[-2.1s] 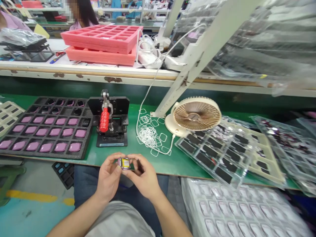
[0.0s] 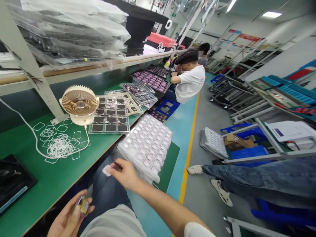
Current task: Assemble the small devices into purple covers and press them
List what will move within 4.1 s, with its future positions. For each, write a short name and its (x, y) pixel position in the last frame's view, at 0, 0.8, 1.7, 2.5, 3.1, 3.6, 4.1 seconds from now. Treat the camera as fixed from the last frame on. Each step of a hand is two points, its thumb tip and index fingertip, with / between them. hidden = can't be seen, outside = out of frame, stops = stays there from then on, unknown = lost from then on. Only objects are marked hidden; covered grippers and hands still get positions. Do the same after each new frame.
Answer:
small device with yellow-edged battery: hidden (58, 205) (47, 214) (32, 226) outside outside outside
purple cover: (107, 170) (68, 194) (48, 210) (31, 224) outside outside outside
thin black hand tool: (118, 166) (89, 190) (69, 226) (54, 225) hidden hidden hidden
assembled purple device: hidden hidden hidden hidden hidden outside (1, 192)
right hand: (111, 166)/(114, 166) (72, 198)/(70, 194) (66, 209)/(45, 214) (31, 233)/(47, 225) unknown

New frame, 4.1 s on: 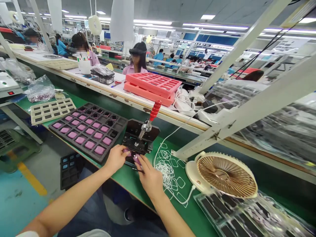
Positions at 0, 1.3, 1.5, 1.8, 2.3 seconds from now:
assembled purple device: (136, 159) (101, 127) (101, 120) stops
right hand: (138, 162)/(137, 155) (100, 128)/(102, 125) (99, 121)/(102, 119) (101, 119)/(104, 118) (99, 116)/(101, 117)

